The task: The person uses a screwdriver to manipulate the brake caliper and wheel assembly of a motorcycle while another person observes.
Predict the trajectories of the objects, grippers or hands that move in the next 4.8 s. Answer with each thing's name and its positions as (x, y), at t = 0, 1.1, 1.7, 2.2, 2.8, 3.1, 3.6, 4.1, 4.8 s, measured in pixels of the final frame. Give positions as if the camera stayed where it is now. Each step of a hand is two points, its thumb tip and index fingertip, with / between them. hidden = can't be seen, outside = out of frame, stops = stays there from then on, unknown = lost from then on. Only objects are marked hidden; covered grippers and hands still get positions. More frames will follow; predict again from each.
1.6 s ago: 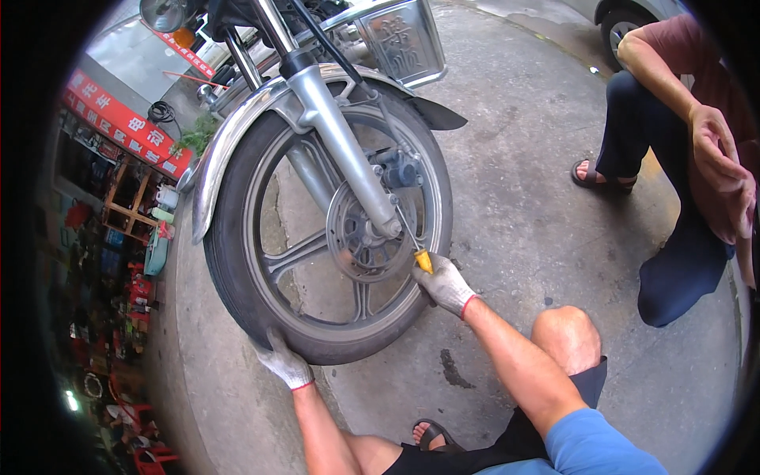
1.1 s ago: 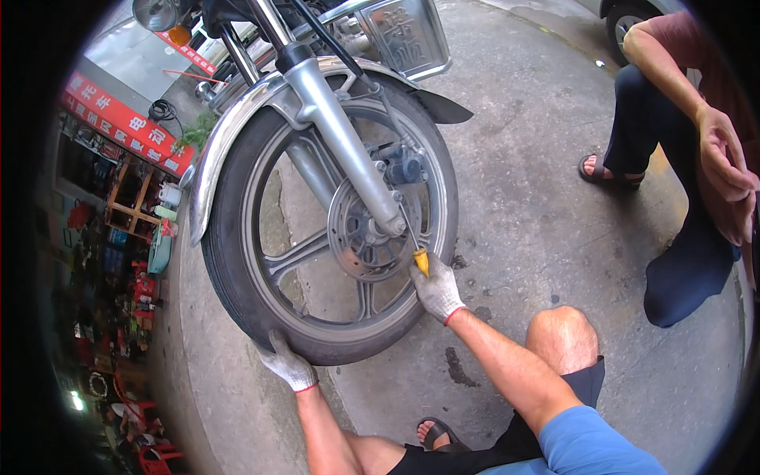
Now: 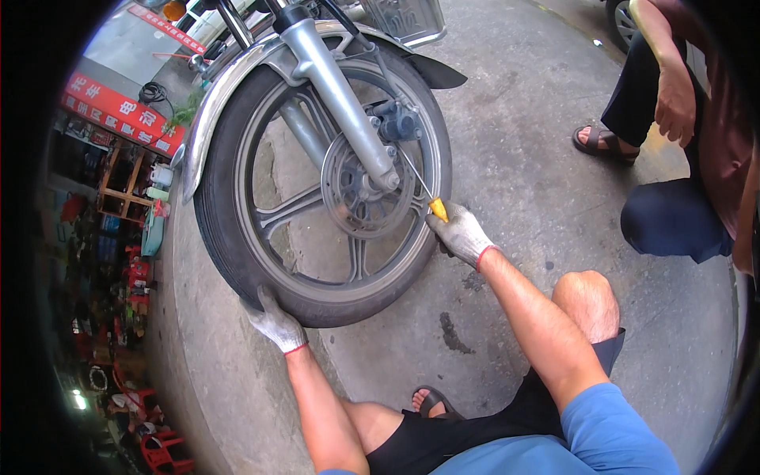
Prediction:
right hand: (429, 217)/(438, 217) (425, 211)/(430, 204) (422, 209)/(427, 203) (431, 208)/(437, 201) (425, 208)/(429, 201) (423, 208)/(429, 201) (429, 212)/(434, 204) (425, 222)/(430, 221) (415, 225)/(419, 221)

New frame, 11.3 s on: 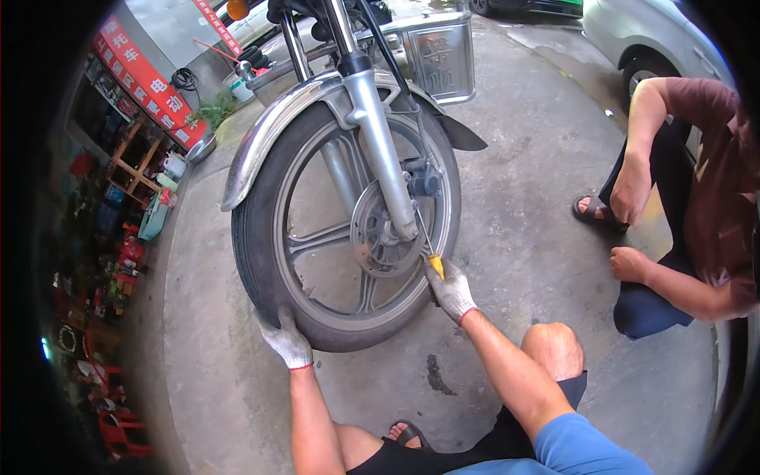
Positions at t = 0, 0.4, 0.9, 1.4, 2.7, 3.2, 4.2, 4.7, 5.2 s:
yellow-handled screwdriver: (435, 259) (481, 255) (452, 153) (406, 130) (391, 120) (451, 150) (436, 267) (436, 258) (431, 259)
right hand: (431, 267)/(435, 265) (497, 281)/(501, 255) (468, 147)/(468, 136) (388, 110)/(383, 94) (347, 84)/(351, 81) (440, 153)/(450, 138) (438, 292)/(442, 274) (440, 276)/(441, 262) (432, 274)/(437, 259)

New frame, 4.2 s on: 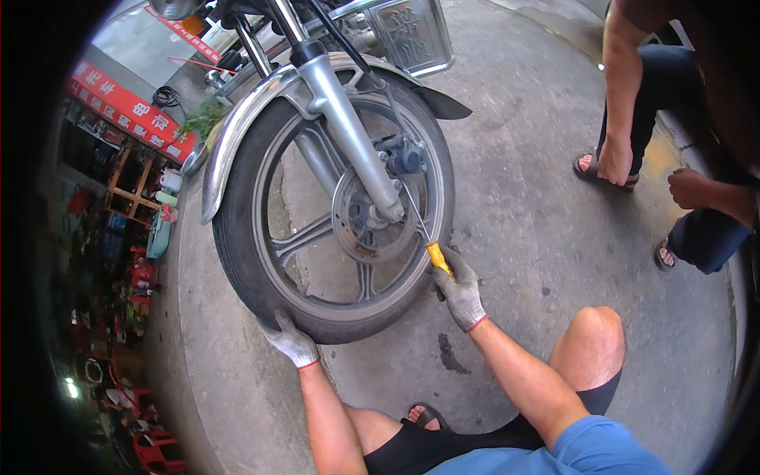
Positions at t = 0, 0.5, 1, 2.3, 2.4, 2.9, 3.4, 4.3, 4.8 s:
right hand: (436, 272)/(440, 253) (437, 256)/(437, 240) (430, 254)/(434, 237) (425, 252)/(430, 235) (427, 252)/(431, 234) (429, 254)/(424, 249) (420, 252)/(424, 244) (421, 250)/(424, 244) (426, 250)/(427, 248)

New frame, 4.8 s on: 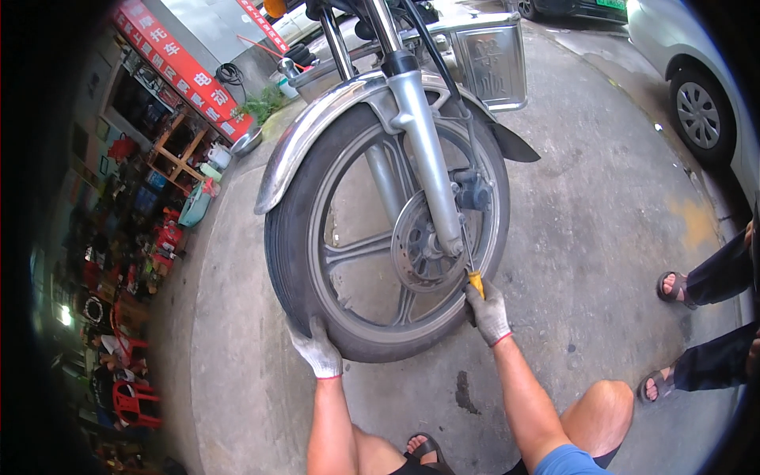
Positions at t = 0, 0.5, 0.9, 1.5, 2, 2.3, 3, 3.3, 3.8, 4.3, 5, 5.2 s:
yellow-handled screwdriver: (474, 277) (470, 277) (466, 275) (466, 275) (471, 276) (465, 275) (467, 274) (473, 276) (465, 275) (465, 275) (481, 279) (490, 278)
right hand: (469, 288)/(469, 285) (464, 289)/(465, 284) (460, 286)/(466, 282) (462, 285)/(466, 281) (465, 288)/(468, 284) (460, 285)/(465, 282) (462, 284)/(468, 279) (469, 286)/(474, 285) (460, 285)/(464, 284) (459, 284)/(464, 282) (475, 291)/(477, 291) (485, 290)/(489, 291)

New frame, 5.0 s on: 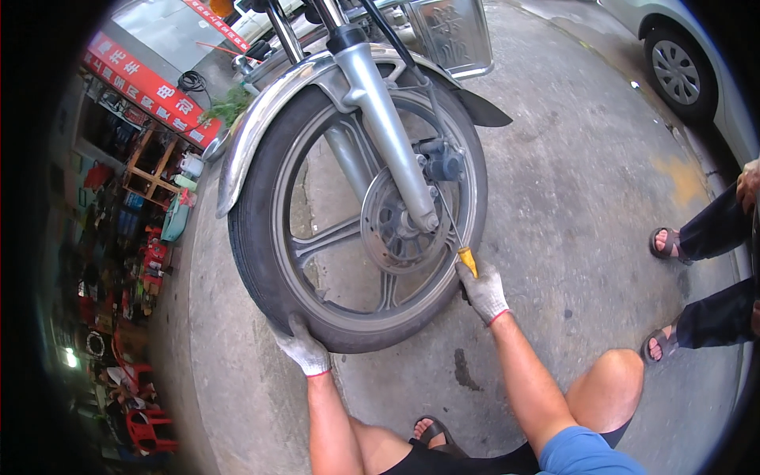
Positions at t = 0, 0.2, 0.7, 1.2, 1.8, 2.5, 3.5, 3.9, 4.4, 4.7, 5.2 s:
yellow-handled screwdriver: (464, 252) (473, 250) (493, 222) (499, 216) (491, 232) (458, 267) (466, 245) (464, 249) (461, 250) (460, 247) (473, 238)
right hand: (459, 266)/(462, 265) (469, 263)/(474, 263) (501, 232)/(506, 240) (506, 228)/(512, 230) (491, 249)/(495, 248) (451, 280)/(461, 275) (460, 263)/(464, 266) (460, 261)/(467, 262) (456, 263)/(465, 264) (453, 260)/(462, 256) (468, 258)/(470, 257)

